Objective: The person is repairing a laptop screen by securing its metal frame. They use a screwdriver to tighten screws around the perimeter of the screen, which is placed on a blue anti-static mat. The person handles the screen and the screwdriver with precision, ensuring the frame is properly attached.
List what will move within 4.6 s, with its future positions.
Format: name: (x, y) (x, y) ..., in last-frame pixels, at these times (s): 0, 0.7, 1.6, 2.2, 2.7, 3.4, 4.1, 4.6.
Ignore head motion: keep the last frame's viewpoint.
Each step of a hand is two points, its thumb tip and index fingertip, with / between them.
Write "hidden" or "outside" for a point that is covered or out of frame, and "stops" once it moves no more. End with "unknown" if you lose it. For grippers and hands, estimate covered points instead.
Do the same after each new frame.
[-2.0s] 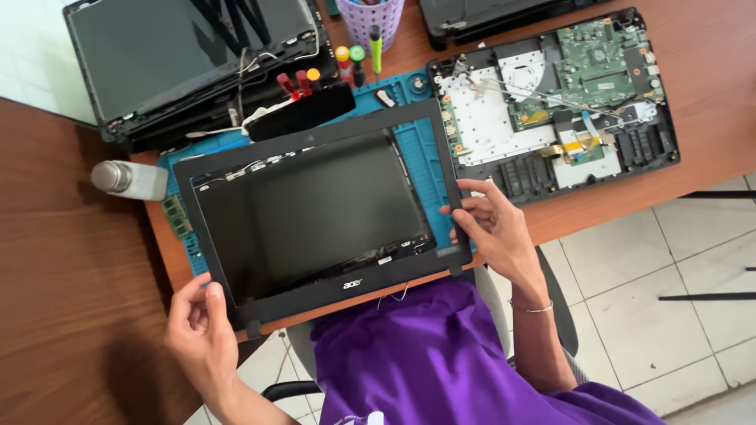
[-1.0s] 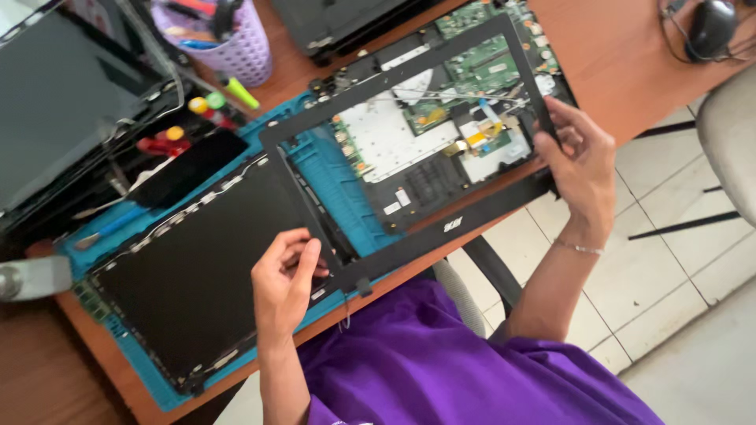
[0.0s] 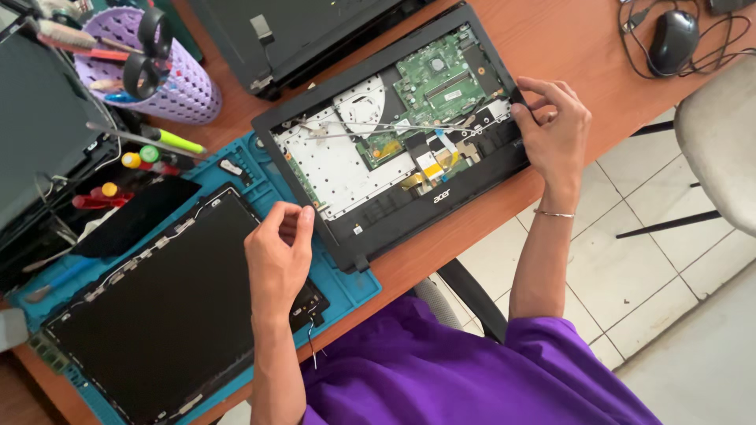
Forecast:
metal hinge with long thin bracket: (380, 129) (380, 129) (380, 129) (380, 129) (384, 125) (390, 137) (371, 146) (301, 220)
left hand: (310, 208)/(304, 217) (308, 212)/(298, 206) (309, 214)/(305, 186) (293, 160)/(287, 138) (307, 142)/(305, 130) (313, 160)/(302, 152) (278, 218)/(270, 215) (204, 336)/(205, 326)
right hand: (516, 109)/(520, 81) (522, 103)/(530, 70) (519, 90)/(523, 58) (466, 110)/(460, 79) (458, 115)/(456, 95) (458, 122)/(449, 95) (415, 118)/(414, 102) (297, 194)/(294, 174)

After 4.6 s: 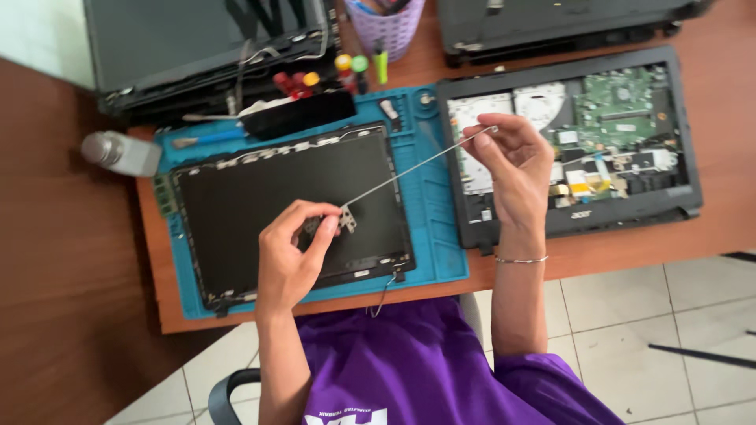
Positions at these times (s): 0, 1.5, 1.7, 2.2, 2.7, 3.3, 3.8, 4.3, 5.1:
metal hinge with long thin bracket: (408, 171) (111, 269) (100, 274) (115, 270) (103, 275) (92, 281) (94, 282) stops
left hand: (334, 219)/(337, 212) (149, 314)/(150, 313) (158, 311)/(160, 309) (166, 307)/(164, 308) (167, 309)/(163, 318) (159, 334)/(155, 327) (181, 353)/(170, 333) (184, 351)/(170, 335) (190, 356)/(178, 335)
right hand: (479, 136)/(483, 118) (191, 308)/(168, 289) (186, 331)/(172, 321) (208, 341)/(199, 332) (205, 341)/(198, 332) (207, 336)/(176, 322) (200, 335)/(178, 320) (199, 333)/(176, 318) (201, 329)/(180, 317)

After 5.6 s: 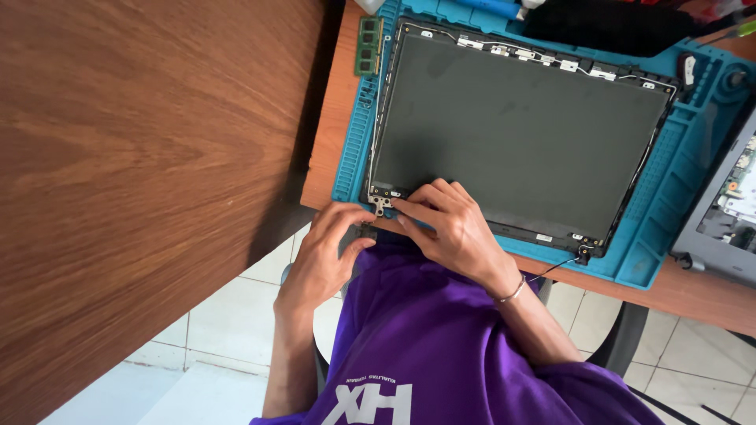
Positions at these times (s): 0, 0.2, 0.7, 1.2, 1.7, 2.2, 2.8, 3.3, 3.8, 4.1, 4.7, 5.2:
metal hinge with long thin bracket: (379, 118) (377, 118) (385, 114) (387, 114) (387, 115) (386, 112) (382, 112) (380, 112) (381, 111) (386, 109) (385, 109) (388, 99)
left hand: (374, 241)/(369, 217) (373, 242)/(368, 217) (373, 239)/(371, 217) (375, 236)/(371, 214) (375, 235)/(372, 211) (371, 232)/(370, 205) (376, 235)/(372, 207) (372, 222)/(371, 195) (373, 194)/(366, 181) (378, 143)/(367, 127) (379, 123)/(373, 117) (388, 124)/(370, 113)

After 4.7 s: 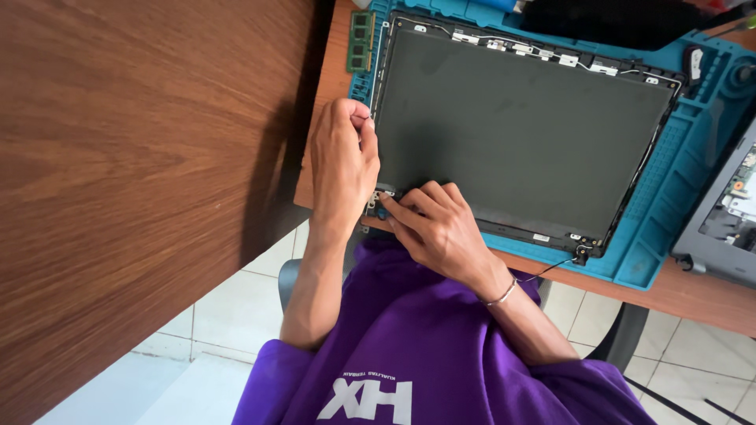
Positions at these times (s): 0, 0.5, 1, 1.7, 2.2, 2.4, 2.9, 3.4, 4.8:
metal hinge with long thin bracket: (374, 106) (378, 96) (382, 100) (384, 105) (376, 127) (376, 126) (378, 118) (379, 107) (370, 114)
left hand: (369, 121)/(362, 114) (379, 121)/(360, 110) (380, 117)/(371, 108) (380, 129)/(385, 96) (378, 68)/(392, 34) (381, 57)/(391, 32) (377, 44)/(397, 22) (378, 177)/(384, 119) (355, 232)/(359, 212)

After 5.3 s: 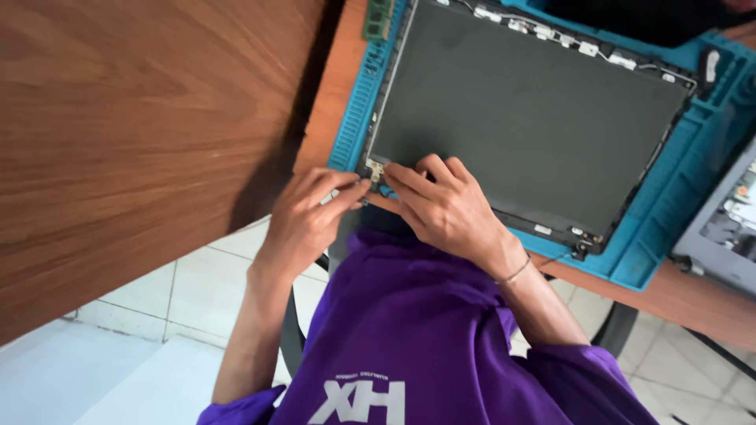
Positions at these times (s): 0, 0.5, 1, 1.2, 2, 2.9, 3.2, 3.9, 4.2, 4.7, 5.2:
metal hinge with long thin bracket: (389, 83) (390, 80) (392, 76) (392, 76) (398, 81) (411, 81) (426, 84) (431, 85) (435, 77) stops
laptop screen panel in black lid: (529, 120) (529, 120) (529, 120) (529, 120) (525, 130) (524, 141) (543, 145) (546, 143) (554, 146) (562, 130) (562, 130)
lime green screwdriver: outside outside outside outside outside outside outside outside outside outside (754, 50)
left hand: (355, 198)/(366, 182) (335, 176)/(359, 157) (340, 175)/(367, 156) (343, 177)/(366, 155) (382, 121)/(393, 86) (421, 110)/(405, 67) (433, 111)/(420, 73) (442, 109)/(432, 78) (480, 88)/(479, 58) (625, 106)/(640, 82) (620, 104)/(635, 81)
right hand: (398, 204)/(389, 175) (396, 204)/(388, 174) (398, 201)/(387, 173) (405, 200)/(385, 172) (473, 189)/(475, 151) (641, 180)/(704, 154) (641, 193)/(718, 166) (641, 192)/(724, 166) (676, 178)/(755, 146) outside outside

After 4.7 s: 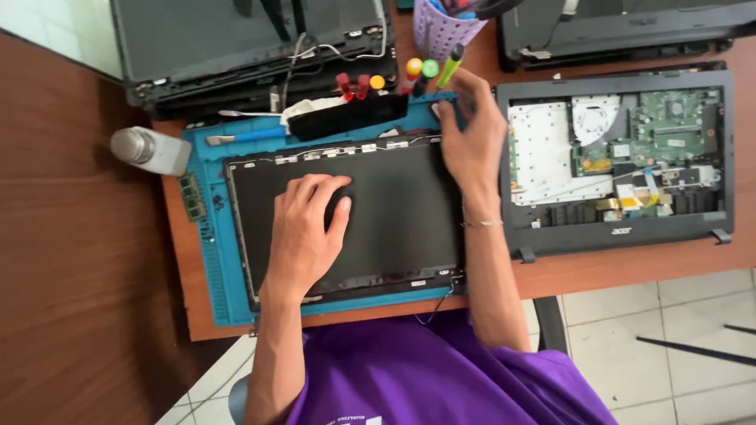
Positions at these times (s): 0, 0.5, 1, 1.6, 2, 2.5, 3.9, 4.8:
lime green screwdriver: (449, 70) (449, 86) (469, 105) (274, 242) (202, 240) (203, 249) (171, 246) (177, 247)
left hand: (348, 200)/(346, 181) (350, 196)/(348, 178) (339, 209)/(339, 188) (271, 257)/(262, 244) (198, 259)/(211, 256) (198, 258)/(204, 250) (178, 245)/(164, 236) (173, 249)/(174, 239)
right hand: (438, 104)/(450, 76) (439, 95)/(445, 91) (439, 116)/(444, 120) (297, 230)/(289, 224) (262, 202)/(237, 168) (259, 195)/(241, 171) (251, 192)/(217, 168) (250, 195)/(218, 172)

